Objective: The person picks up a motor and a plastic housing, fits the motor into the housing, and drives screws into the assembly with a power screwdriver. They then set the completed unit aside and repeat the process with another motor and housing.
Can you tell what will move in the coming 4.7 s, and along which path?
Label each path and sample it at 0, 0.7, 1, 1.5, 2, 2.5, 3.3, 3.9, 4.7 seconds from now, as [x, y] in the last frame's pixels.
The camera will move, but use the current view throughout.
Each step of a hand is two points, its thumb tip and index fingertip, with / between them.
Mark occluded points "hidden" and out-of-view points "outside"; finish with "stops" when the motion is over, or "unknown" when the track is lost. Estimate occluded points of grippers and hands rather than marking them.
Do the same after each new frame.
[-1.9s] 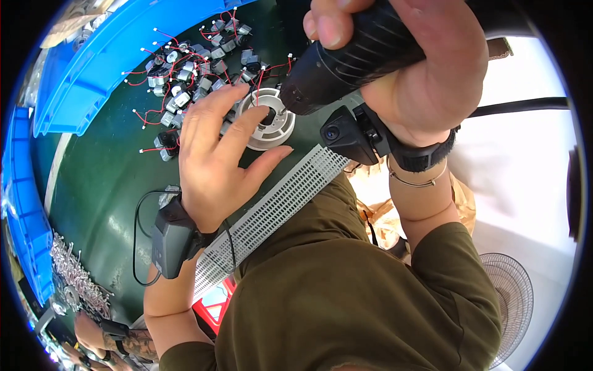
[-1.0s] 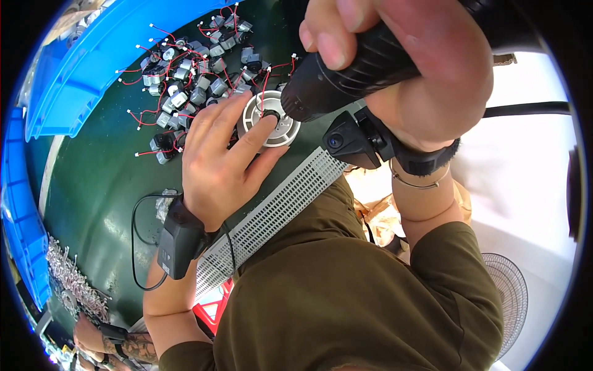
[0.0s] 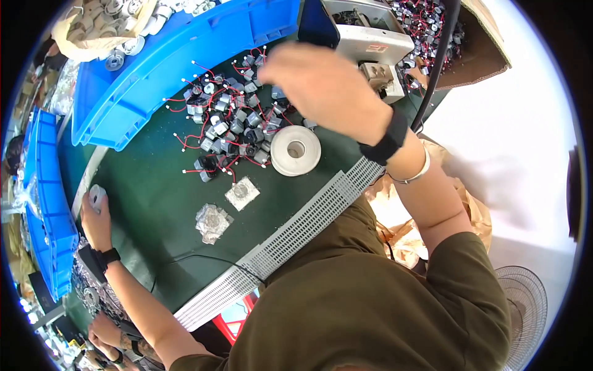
black power screwdriver: [288, 28] [179, 7] [179, 7] [179, 7] [179, 7] [179, 7] outside [429, 69] [408, 92]
round white plastic housing: [97, 197] [108, 211] stops
round white plastic housing: hidden hidden [143, 67] [151, 26] [312, 148] [305, 153] [310, 151] [309, 151] [305, 150]
small motor with wires: [214, 173] [127, 205] [105, 214] stops
small motor with wires: hidden [279, 67] [278, 75] [312, 82] [321, 117] [303, 154] [303, 153] [291, 156] [297, 153]
left hand: [98, 194]/[83, 189] [151, 70]/[157, 43] [147, 80]/[147, 76] [150, 57]/[153, 5] [296, 171]/[298, 142] [308, 171]/[293, 131] [297, 175]/[303, 154] [289, 177]/[295, 154] [299, 177]/[299, 154]
right hand: [285, 84]/[271, 77] [278, 83]/[271, 64] [283, 86]/[274, 68] [320, 92]/[313, 64] [328, 132]/[323, 100] [312, 158]/[304, 146] unknown

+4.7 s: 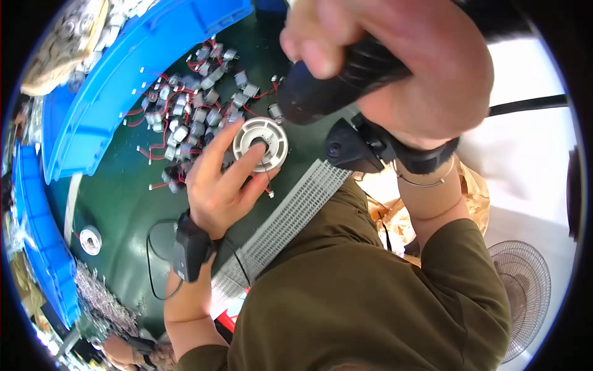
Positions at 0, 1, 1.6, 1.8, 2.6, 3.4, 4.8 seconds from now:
black power screwdriver: [380, 58] [357, 45] [355, 36] [360, 32] outside stops
round white plastic housing: [260, 145] [264, 144] [264, 143] [267, 143] [87, 250] stops
round white plastic housing: hidden hidden hidden hidden hidden [90, 43] [257, 145]
small motor with wires: hidden hidden hidden hidden hidden [247, 79] [260, 140]
left hand: [267, 169]/[261, 146] [275, 168]/[266, 147] [275, 167]/[265, 146] [278, 167]/[268, 147] [53, 142]/[43, 128] [90, 61]/[79, 37] [270, 162]/[252, 119]
right hand: [299, 8]/outside [247, 58]/[239, 13] [255, 81]/[246, 32] [262, 89]/[244, 83] [227, 89]/[222, 87] [253, 92]/[233, 72] [276, 148]/[262, 135]

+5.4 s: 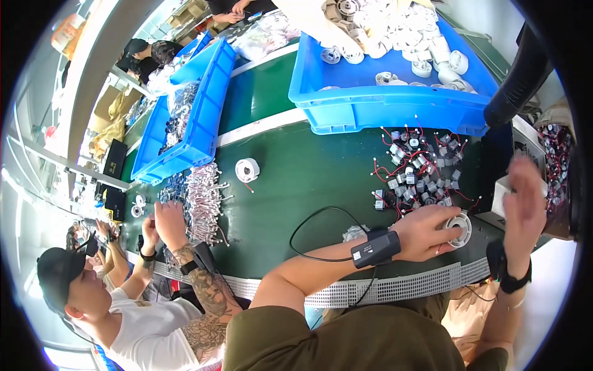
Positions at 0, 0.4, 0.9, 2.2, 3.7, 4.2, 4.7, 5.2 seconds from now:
black power screwdriver: [524, 74] [505, 75] [549, 204] [526, 214] [530, 190] [493, 98] stops
round white plastic housing: [455, 229] [453, 229] [443, 226] [447, 227] [450, 230] [262, 146] [263, 151] [264, 156]
small motor with wires: [454, 228] [454, 229] [434, 226] [439, 225] [446, 229] hidden hidden hidden
small motor with wires: hidden hidden hidden hidden hidden hidden [442, 162] [455, 191]
left hand: [448, 248]/[458, 234] [446, 248]/[454, 234] [431, 242]/[442, 228] [438, 244]/[447, 228] [444, 249]/[452, 232] [262, 146]/[246, 131] [362, 71]/[360, 60] [384, 80]/[379, 58]
right hand: [500, 200]/[512, 168] [488, 69]/[473, 32] unknown

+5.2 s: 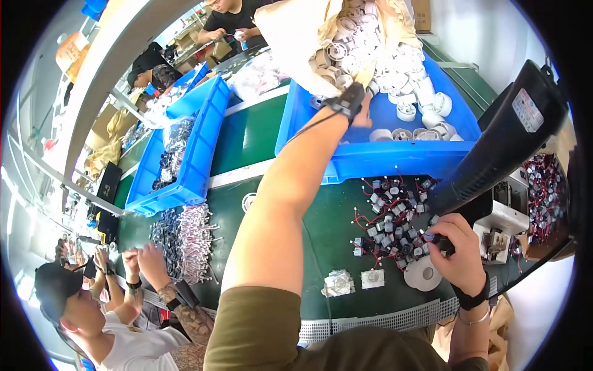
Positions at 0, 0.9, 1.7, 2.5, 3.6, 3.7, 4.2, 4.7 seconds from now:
black power screwdriver: [500, 144] [500, 144] [500, 144] hidden [535, 251] [535, 261] [514, 256] [511, 259]
small motor with wires: [433, 237] [446, 264] [432, 273] [427, 271] [425, 270] [429, 270] stops
left hand: [369, 124]/[365, 102] [422, 280]/[429, 254] [423, 291]/[432, 253] [411, 283]/[424, 266] [407, 281]/[422, 267] [411, 281]/[426, 268] [419, 283]/[430, 270] [418, 285]/[430, 270]
right hand: [434, 245]/[435, 232] [442, 270]/[445, 253] [426, 279]/[433, 271] unknown

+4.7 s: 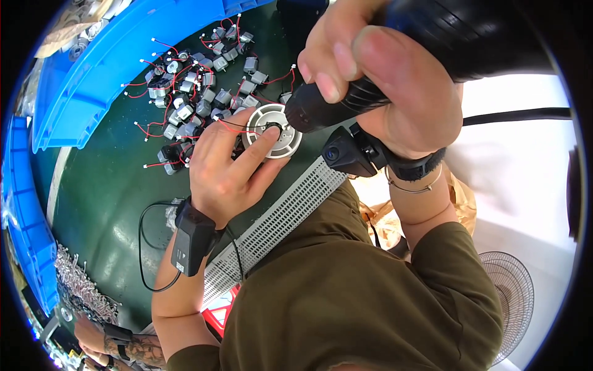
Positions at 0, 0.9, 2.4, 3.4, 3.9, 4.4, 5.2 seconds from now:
black power screwdriver: [412, 54] [396, 30] outside stops
round white plastic housing: [274, 131] [276, 132] [71, 212] stops
round white plastic housing: hidden hidden hidden [140, 104] [275, 139] [270, 132] [272, 132]
small motor with wires: [273, 130] [275, 131] [70, 214] stops
small motor with wires: hidden hidden hidden [255, 69] [289, 63] [291, 89] [280, 129]
left hand: [275, 157]/[274, 130] [281, 155]/[275, 132] outside [149, 135]/[115, 61] [281, 164]/[256, 132] [282, 162]/[256, 106] [284, 158]/[262, 111]
right hand: [320, 42]/outside [241, 67]/outside [238, 78]/[229, 72] [260, 77]/[258, 60] [287, 67]/[287, 50] [301, 100]/[287, 76] [285, 140]/[286, 118]

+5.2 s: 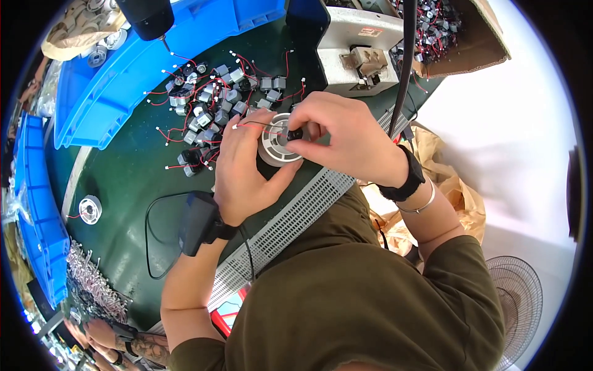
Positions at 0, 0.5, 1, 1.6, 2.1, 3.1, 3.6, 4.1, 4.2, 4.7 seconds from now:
black power screwdriver: [145, 14] [145, 14] outside [423, 46] [435, 57] [407, 61] [399, 51] [331, 5] outside outside
round white plastic housing: [283, 139] [283, 136] [285, 139] [272, 146] [273, 145] [285, 139] [285, 140] [173, 129] [96, 157] hidden
small motor with wires: [290, 135] [284, 135] [285, 139] [270, 145] [272, 144] [284, 137] [285, 138] [172, 130] hidden hidden
left hand: [294, 163]/[274, 119] [290, 162]/[279, 128] [286, 165]/[288, 139] [271, 167]/[272, 143] [274, 166]/[275, 140] [289, 162]/[284, 138] [291, 165]/[285, 140] [181, 154]/[160, 135] [104, 170]/[93, 163] [62, 100]/[54, 96]
right hand: [294, 146]/[295, 126] [280, 85]/[280, 50] unknown

